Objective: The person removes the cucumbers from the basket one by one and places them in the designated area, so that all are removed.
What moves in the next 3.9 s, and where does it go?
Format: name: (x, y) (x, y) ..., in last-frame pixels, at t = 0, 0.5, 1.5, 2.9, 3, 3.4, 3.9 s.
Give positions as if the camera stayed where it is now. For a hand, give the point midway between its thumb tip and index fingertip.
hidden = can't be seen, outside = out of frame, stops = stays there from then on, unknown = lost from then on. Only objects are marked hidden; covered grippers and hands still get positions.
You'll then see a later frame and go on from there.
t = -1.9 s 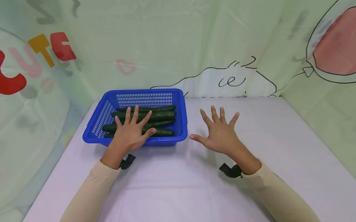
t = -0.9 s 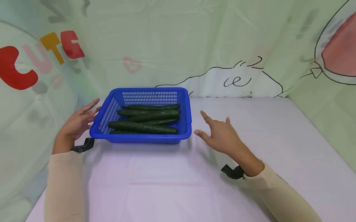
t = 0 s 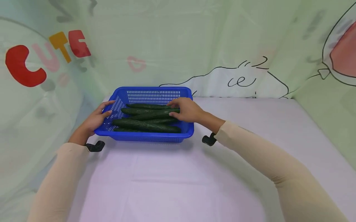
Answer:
dark green cucumber: (147, 126) (147, 126) (145, 125) (147, 123) (147, 123) (147, 121) (147, 113)
right hand: (176, 112) (169, 126) (169, 127) (160, 124) (160, 124) (161, 121) (163, 113)

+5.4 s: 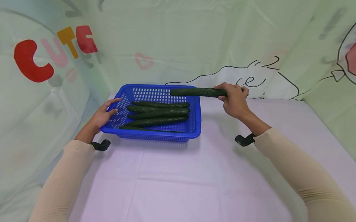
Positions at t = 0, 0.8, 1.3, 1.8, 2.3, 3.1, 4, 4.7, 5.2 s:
dark green cucumber: hidden (232, 93) (228, 101) stops

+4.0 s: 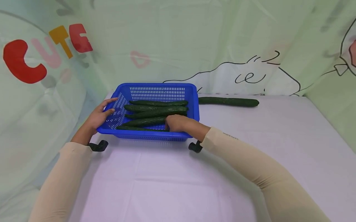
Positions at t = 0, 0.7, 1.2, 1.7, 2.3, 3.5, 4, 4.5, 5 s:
dark green cucumber: (149, 129) (153, 128) (153, 128) (154, 128) (156, 123) (155, 108) (168, 106) (212, 98) (238, 100)
right hand: (176, 132) (171, 124) (166, 127) (166, 128) (168, 120) (177, 104) (196, 103) (231, 97) (257, 100)

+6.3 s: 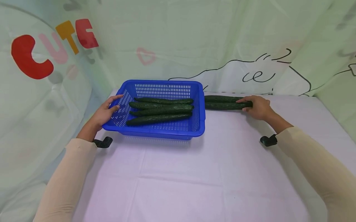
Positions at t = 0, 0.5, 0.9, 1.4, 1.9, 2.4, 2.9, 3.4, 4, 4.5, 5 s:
right hand: (248, 106) (248, 109) (248, 109) (246, 106) (219, 100) (189, 108) (183, 109) (182, 108) (178, 107) (176, 112) (178, 107)

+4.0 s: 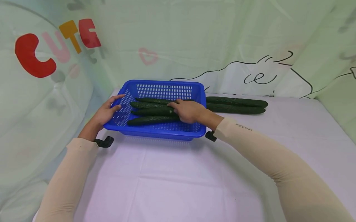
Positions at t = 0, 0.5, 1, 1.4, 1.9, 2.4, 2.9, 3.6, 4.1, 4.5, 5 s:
dark green cucumber with a pale spot: (161, 112) (162, 112) (163, 110) (166, 107) (168, 98) (174, 93) (201, 94) (246, 102) (246, 106) (246, 110) (238, 115)
right hand: (179, 108) (177, 113) (180, 108) (184, 101) (188, 95) (198, 92) (224, 93) (271, 104) (270, 109) (271, 111) (256, 115)

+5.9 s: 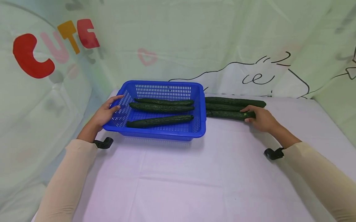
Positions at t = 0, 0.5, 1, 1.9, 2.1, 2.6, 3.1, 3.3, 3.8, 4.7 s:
right hand: (250, 116) (251, 116) (252, 118) (233, 111) (224, 110) (191, 119) (181, 117) (178, 118) (178, 121) (179, 122)

